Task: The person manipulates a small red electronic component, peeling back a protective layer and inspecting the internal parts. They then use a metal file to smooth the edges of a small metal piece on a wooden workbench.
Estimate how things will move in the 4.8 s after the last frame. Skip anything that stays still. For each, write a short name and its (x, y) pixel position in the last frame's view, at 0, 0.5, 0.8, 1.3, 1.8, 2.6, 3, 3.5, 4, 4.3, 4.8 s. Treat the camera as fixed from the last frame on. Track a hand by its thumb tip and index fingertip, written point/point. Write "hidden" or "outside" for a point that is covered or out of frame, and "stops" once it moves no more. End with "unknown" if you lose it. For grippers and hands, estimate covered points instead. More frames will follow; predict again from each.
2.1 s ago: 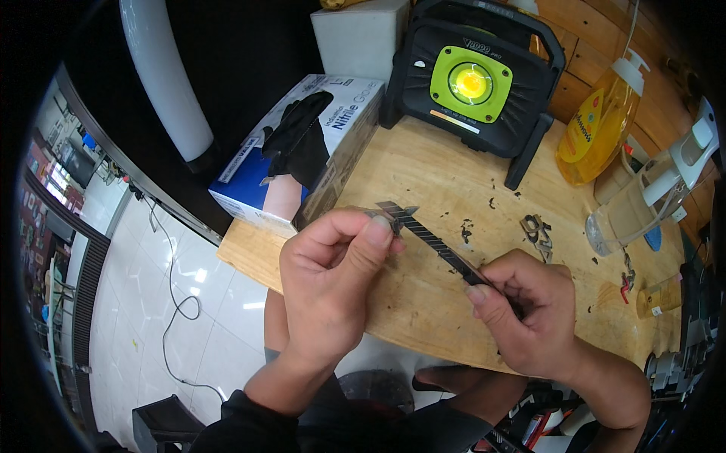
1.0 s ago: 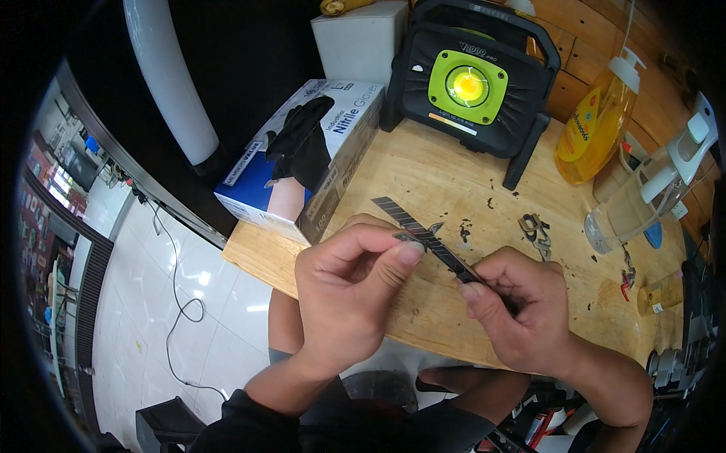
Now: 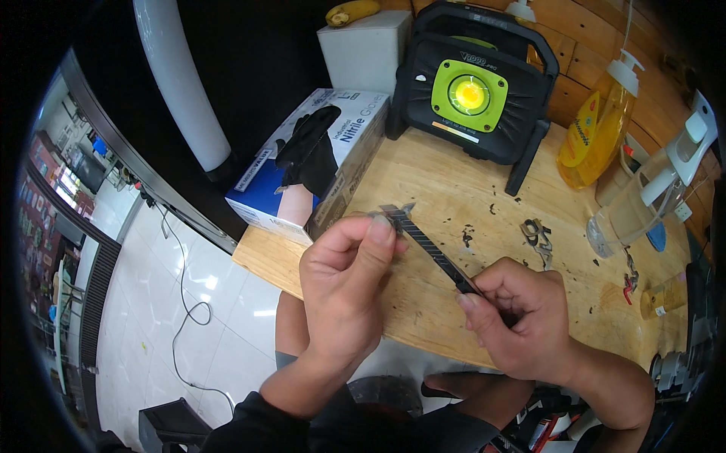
black snap-off utility knife: (454, 273) (453, 275) (454, 274) (456, 271) (457, 270) (463, 248) (543, 209) (524, 209) (488, 242) (495, 254) (489, 260)
small dark metal piece: (395, 217) (386, 212) (393, 215) (398, 216) (410, 222) (431, 232) (476, 241) (485, 259) (408, 261) (410, 267) (417, 266)
left hand: (376, 226)/(395, 231) (370, 227)/(388, 230) (381, 234)/(396, 240) (387, 233)/(404, 238) (396, 239)/(414, 242) (424, 247)/(431, 247) (464, 254)/(473, 240) (467, 270)/(465, 260) (389, 275)/(391, 265) (388, 270)/(390, 261) (390, 268)/(397, 261)
right hand: (462, 301)/(474, 306) (462, 302)/(475, 307) (462, 303)/(475, 308) (467, 301)/(472, 304) (465, 298)/(475, 305) (474, 290)/(482, 292) (500, 267)/(494, 251) (497, 247)/(500, 252) (513, 255)/(508, 249) (524, 260)/(519, 247) (514, 264)/(509, 252)

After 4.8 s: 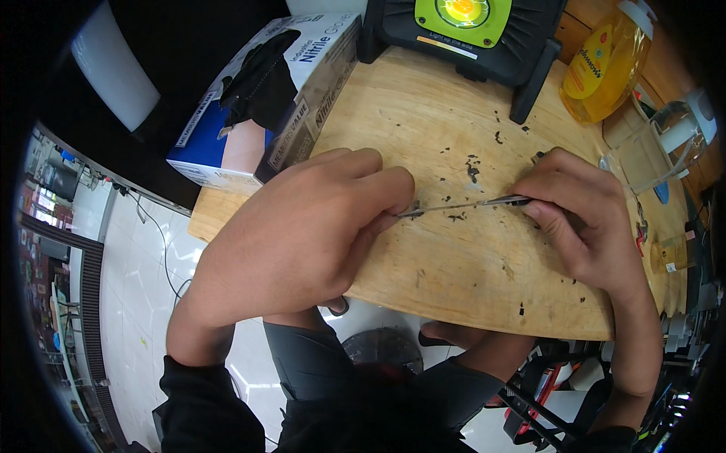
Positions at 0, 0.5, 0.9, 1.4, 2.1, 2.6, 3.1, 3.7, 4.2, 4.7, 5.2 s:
black snap-off utility knife: (499, 202) (501, 205) (498, 209) (499, 208) (498, 205) (496, 205) (494, 221) (502, 213) (503, 211) (504, 214) (509, 220)
right hand: (530, 206)/(524, 192) (529, 210)/(523, 195) (523, 223)/(519, 203) (526, 219)/(522, 202) (525, 214)/(519, 199) (524, 215)/(519, 199) (528, 237)/(518, 207) (533, 222)/(528, 205) (531, 227)/(527, 203) (534, 228)/(529, 212) (540, 234)/(533, 218)

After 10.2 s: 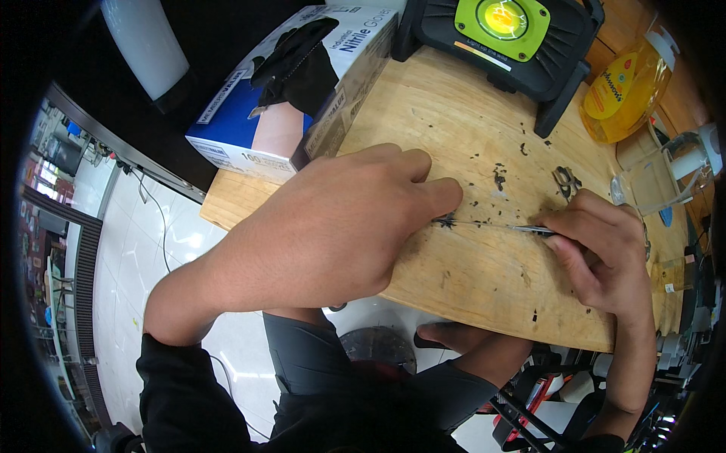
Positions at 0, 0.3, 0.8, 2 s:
black snap-off utility knife: (528, 229) (523, 230) (600, 192) hidden
small dark metal piece: (445, 220) (445, 220) (439, 217) (542, 87)
left hand: (397, 233)/(426, 209) (396, 235)/(426, 208) (400, 225)/(415, 213) (531, 100)/(525, 90)
right hand: (556, 243)/(551, 225) (552, 245)/(549, 229) (607, 199)/(599, 180) (561, 71)/(553, 110)

